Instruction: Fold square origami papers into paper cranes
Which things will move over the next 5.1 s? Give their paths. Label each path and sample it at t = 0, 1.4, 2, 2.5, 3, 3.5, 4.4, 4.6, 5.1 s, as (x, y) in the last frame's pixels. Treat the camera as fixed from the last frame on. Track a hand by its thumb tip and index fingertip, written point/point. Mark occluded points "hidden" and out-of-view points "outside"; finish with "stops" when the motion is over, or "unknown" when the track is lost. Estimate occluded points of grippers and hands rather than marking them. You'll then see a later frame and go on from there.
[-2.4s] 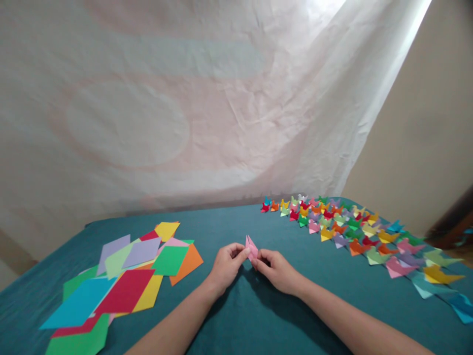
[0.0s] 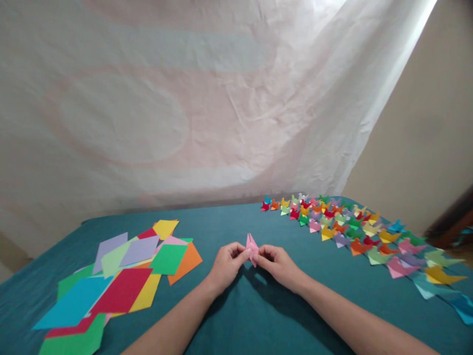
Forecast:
pink origami paper crane: (252, 249) (255, 257) (255, 261) (255, 262) stops
left hand: (253, 251)/(251, 258) (255, 253)/(254, 262) (256, 259)/(256, 264) (256, 258)/(255, 263) (257, 257)/(256, 262) (258, 259)/(257, 263) (260, 260)/(258, 265) (260, 260)/(258, 265) (258, 256)/(258, 262)
right hand: (253, 257)/(255, 265) (257, 255)/(258, 259) (257, 254)/(257, 258) (257, 252)/(257, 256) (261, 248)/(255, 242) (260, 250)/(255, 241) (261, 252)/(254, 242) stops

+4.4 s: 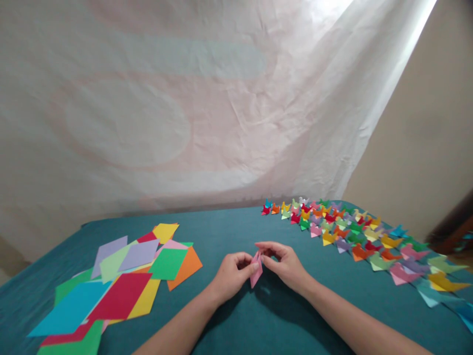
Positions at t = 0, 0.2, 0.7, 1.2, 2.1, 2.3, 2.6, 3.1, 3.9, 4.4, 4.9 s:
pink origami paper crane: (256, 270) (256, 270) (254, 270) (253, 270) (253, 271) (252, 271) (251, 270) (251, 269) (247, 266) (250, 265) (255, 260)
left hand: (261, 265)/(259, 271) (262, 265)/(260, 270) (259, 261)/(259, 268) (259, 261)/(259, 266) (259, 261)/(262, 262) (259, 261)/(260, 262) (258, 259)/(259, 260) (258, 257)/(258, 259) (255, 252)/(254, 260) (255, 252)/(256, 261) (257, 254)/(258, 252)
right hand: (262, 258)/(255, 247) (263, 258)/(256, 247) (262, 259)/(255, 250) (262, 260)/(257, 253) (262, 260)/(260, 262) (262, 260)/(259, 262) (262, 259)/(258, 261) (262, 259)/(259, 260) (261, 260)/(256, 260) (257, 263)/(254, 266) (260, 258)/(259, 266)

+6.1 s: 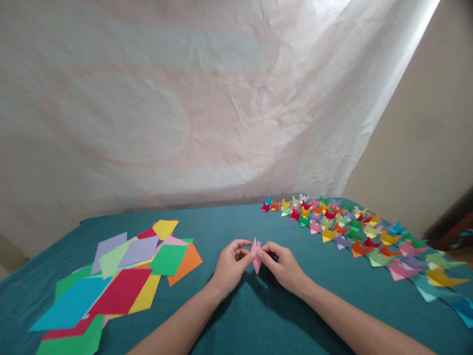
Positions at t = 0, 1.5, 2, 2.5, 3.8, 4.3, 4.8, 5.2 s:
pink origami paper crane: (256, 255) (259, 265) stops
left hand: (258, 253)/(252, 246) (253, 265)/(264, 259) (256, 269)/(258, 271) (256, 275)/(255, 275) (256, 269)/(258, 271) (256, 264)/(256, 268) (253, 266)/(259, 263) (255, 276)/(260, 271)
right hand: (260, 252)/(259, 262) (260, 255)/(261, 264) (261, 261)/(264, 263) (266, 270)/(259, 275) (264, 269)/(260, 270) (263, 264)/(263, 270) stops

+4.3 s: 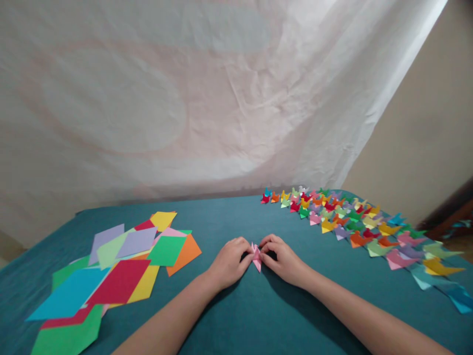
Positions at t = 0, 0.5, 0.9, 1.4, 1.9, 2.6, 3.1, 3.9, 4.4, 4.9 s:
left hand: (255, 254)/(255, 258) (252, 256)/(258, 254) (253, 266)/(259, 262) (251, 272)/(260, 261) (252, 271)/(260, 261) (252, 272)/(262, 259) (253, 271)/(263, 259) stops

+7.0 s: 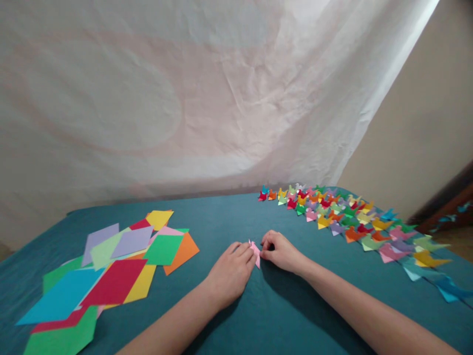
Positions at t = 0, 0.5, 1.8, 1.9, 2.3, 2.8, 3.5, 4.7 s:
left hand: (253, 267)/(261, 256) (253, 267)/(261, 256) (250, 265)/(255, 258) (250, 265)/(255, 259) (252, 264)/(256, 258) (251, 264)/(257, 257) (248, 258)/(249, 245) (247, 256)/(250, 258)
right hand: (264, 253)/(265, 255) (264, 253)/(267, 255) (265, 259)/(257, 259) (264, 260)/(255, 257) (262, 259)/(256, 256) (266, 255)/(253, 250) (260, 258)/(253, 248) (256, 265)/(252, 255)

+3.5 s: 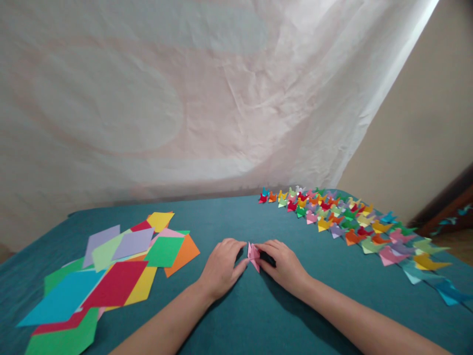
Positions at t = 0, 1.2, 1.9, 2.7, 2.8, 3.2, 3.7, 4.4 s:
left hand: (248, 260)/(249, 247) (247, 258)/(250, 260) (248, 259)/(251, 260) (250, 267)/(251, 268) (250, 267)/(252, 268) (251, 266)/(253, 266) (252, 259)/(250, 263) (251, 259)/(246, 260)
right hand: (260, 261)/(253, 250) (257, 267)/(253, 257) (261, 261)/(259, 264) (262, 264)/(258, 268) (261, 265)/(257, 269) (258, 264)/(257, 267) (256, 262)/(255, 267) (256, 263)/(258, 264)

